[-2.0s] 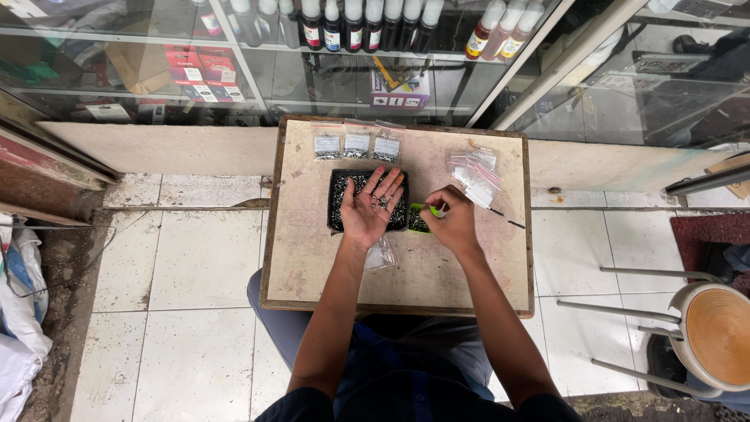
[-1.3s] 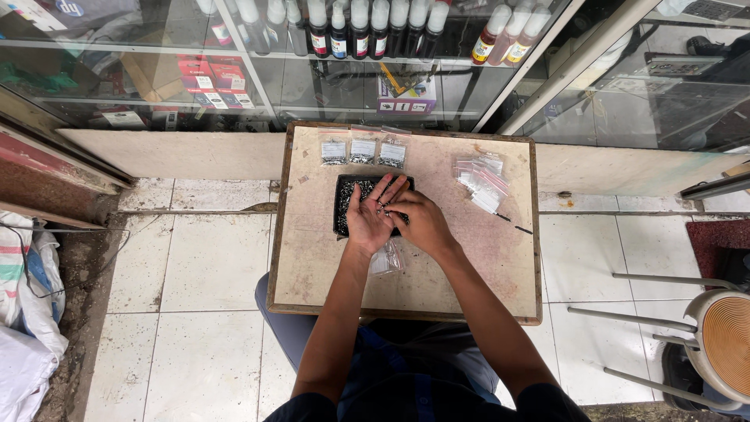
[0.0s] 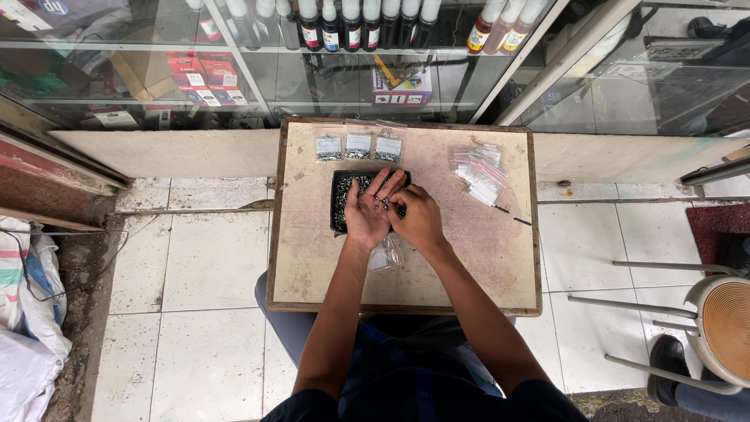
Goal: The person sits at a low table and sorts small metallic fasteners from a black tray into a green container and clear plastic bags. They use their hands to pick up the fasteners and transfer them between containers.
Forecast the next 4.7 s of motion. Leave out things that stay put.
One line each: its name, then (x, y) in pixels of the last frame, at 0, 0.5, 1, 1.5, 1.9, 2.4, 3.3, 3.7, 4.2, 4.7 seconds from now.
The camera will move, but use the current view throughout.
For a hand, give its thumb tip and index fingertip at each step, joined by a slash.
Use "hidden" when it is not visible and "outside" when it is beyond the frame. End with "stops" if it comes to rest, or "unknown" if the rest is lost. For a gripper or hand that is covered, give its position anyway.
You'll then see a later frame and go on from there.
small green plastic container: (423, 217) (423, 217) (428, 215) (434, 217) (433, 218) (433, 215) (441, 220) (434, 216) (433, 219) (438, 233)
clear zip bag with white label: (384, 253) (384, 253) (384, 253) (384, 253) (384, 253) (384, 253) (384, 253) (384, 253) (395, 252) (403, 253)
left hand: (353, 180)/(389, 168) (353, 179)/(380, 168) (401, 195)/(405, 179) (404, 200)/(410, 185) (400, 200)/(406, 188) (394, 206)/(407, 188) (451, 219)/(452, 183) (391, 260)/(386, 232) (402, 265)/(395, 234) (413, 257)/(405, 237)
right hand: (391, 206)/(392, 202) (448, 216)/(448, 205) (428, 231)/(437, 200) (429, 233)/(442, 203) (427, 233)/(443, 206) (426, 230)/(443, 203) (426, 232)/(443, 204) (425, 232)/(443, 203) (425, 235)/(443, 207) (431, 251)/(448, 220)

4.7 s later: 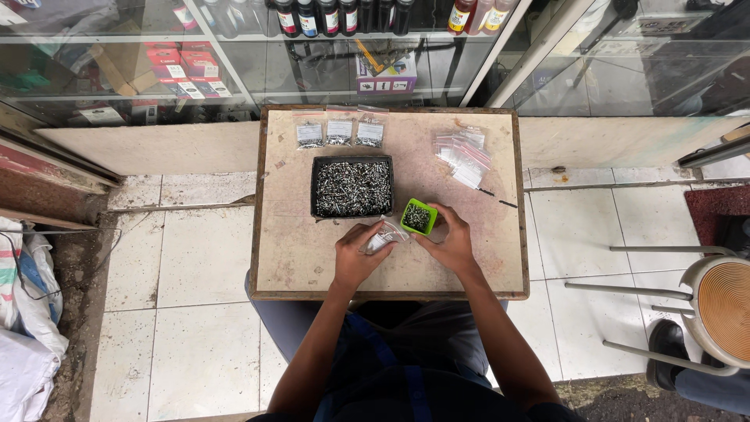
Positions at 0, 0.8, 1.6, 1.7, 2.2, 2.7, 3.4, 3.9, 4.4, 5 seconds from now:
small green plastic container: (418, 217) (427, 220) (425, 217) (424, 218) (424, 214) (415, 213) (410, 207) (409, 201) (411, 195) (406, 194)
clear zip bag with white label: (383, 238) (389, 238) (393, 234) (395, 235) (398, 232) (395, 231) (395, 225) stops
left hand: (394, 242)/(384, 221) (399, 240)/(391, 218) (403, 237)/(399, 214) (405, 236)/(401, 213) (417, 236)/(401, 210) (418, 233)/(398, 207) (420, 226)/(396, 201) stops
right hand: (413, 236)/(428, 203) (426, 235)/(439, 205) (430, 230)/(430, 202) (430, 230)/(429, 202) (434, 226)/(421, 203) (429, 223)/(411, 206) (426, 216)/(403, 202) (423, 211)/(405, 199) (428, 204)/(405, 190) (428, 208)/(400, 201)

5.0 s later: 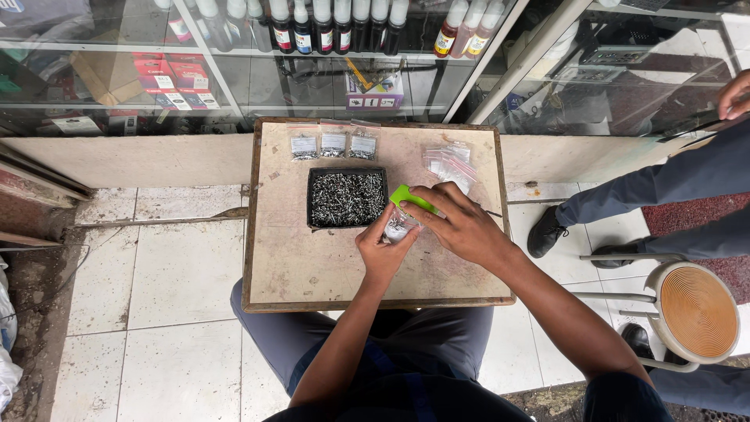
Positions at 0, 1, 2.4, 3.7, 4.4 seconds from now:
small green plastic container: (409, 200) (428, 211) (420, 214) stops
clear zip bag with white label: (397, 227) (389, 220) (383, 240) (381, 244) (382, 250)
left hand: (417, 229)/(391, 204) (409, 223)/(381, 198) (381, 239)/(376, 225) (368, 240)/(374, 227) (376, 246)/(375, 246)
right hand: (430, 213)/(404, 207) (428, 231)/(440, 196) (392, 235)/(388, 229) (397, 236)/(396, 239) (396, 242)/(395, 244)

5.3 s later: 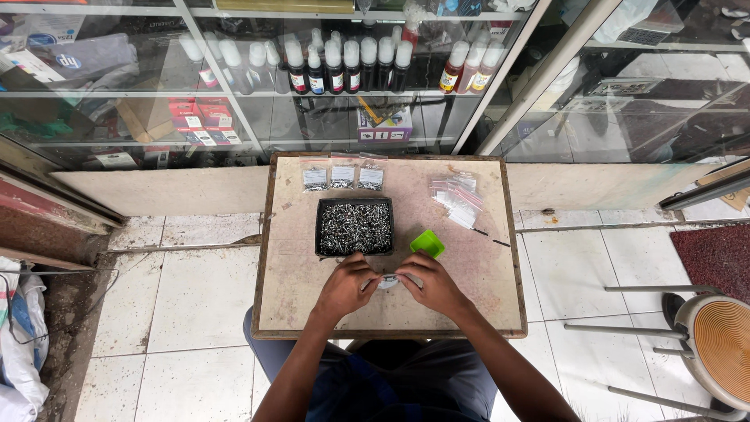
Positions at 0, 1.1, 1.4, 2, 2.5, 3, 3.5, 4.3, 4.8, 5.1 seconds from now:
clear zip bag with white label: (388, 281) (368, 231) (295, 198) (293, 172) (291, 176) stops
left hand: (379, 277)/(381, 278) (367, 220)/(371, 218) (281, 186)/(295, 189) (300, 173)/(281, 150) (301, 194)/(301, 178) (385, 191)/(378, 175) (346, 166)/(321, 149) (385, 189)/(375, 176) (382, 194)/(377, 192) (381, 192)/(377, 192)
right hand: (399, 273)/(396, 274) (368, 236)/(364, 229) (395, 246)/(403, 222) (441, 257)/(445, 241) (412, 261)/(418, 242) (414, 258)/(421, 241) (416, 260)/(422, 243) (414, 260)/(421, 242) (417, 260)/(426, 238) (416, 261)/(430, 235)

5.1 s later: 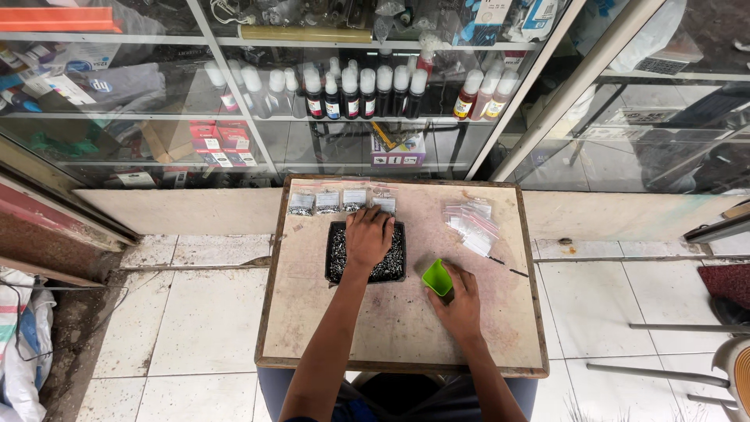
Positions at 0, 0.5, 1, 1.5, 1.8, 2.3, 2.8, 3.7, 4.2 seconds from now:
small green plastic container: (438, 278) (394, 249) (366, 259) (370, 240) (387, 224) (382, 240) (378, 253) (373, 239) (381, 247)
left hand: (392, 218)/(388, 217) (344, 232)/(344, 220) (357, 248)/(352, 236) (331, 243)/(345, 225) (335, 244)/(347, 228) (359, 257)/(348, 238) (365, 276)/(347, 253) (352, 276)/(346, 241) (337, 269)/(339, 243)
right hand: (428, 289)/(442, 263) (401, 265)/(390, 233) (362, 271)/(356, 242) (368, 263)/(376, 222) (385, 249)/(392, 207) (398, 236)/(377, 219) (392, 260)/(372, 241) (372, 260)/(374, 221) (396, 262)/(375, 235)

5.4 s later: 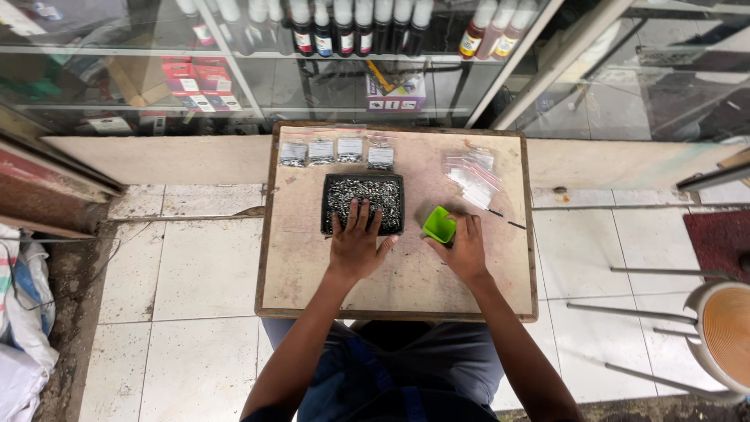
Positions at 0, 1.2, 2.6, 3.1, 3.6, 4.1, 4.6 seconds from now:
clear zip bag with white label: hidden (488, 190) (402, 281) (428, 271) (418, 279) stops
left hand: (398, 239)/(380, 212) (392, 223)/(378, 200) (417, 283)/(409, 270) (422, 289)/(423, 278) (409, 280)/(416, 282) (406, 283)/(409, 281) (416, 297)/(417, 288)
right hand: (426, 239)/(448, 216) (498, 197)/(497, 198) (416, 283)/(416, 286) (421, 283)/(421, 288) (414, 281)/(417, 287) (412, 283)/(413, 285) (412, 288)/(416, 296)

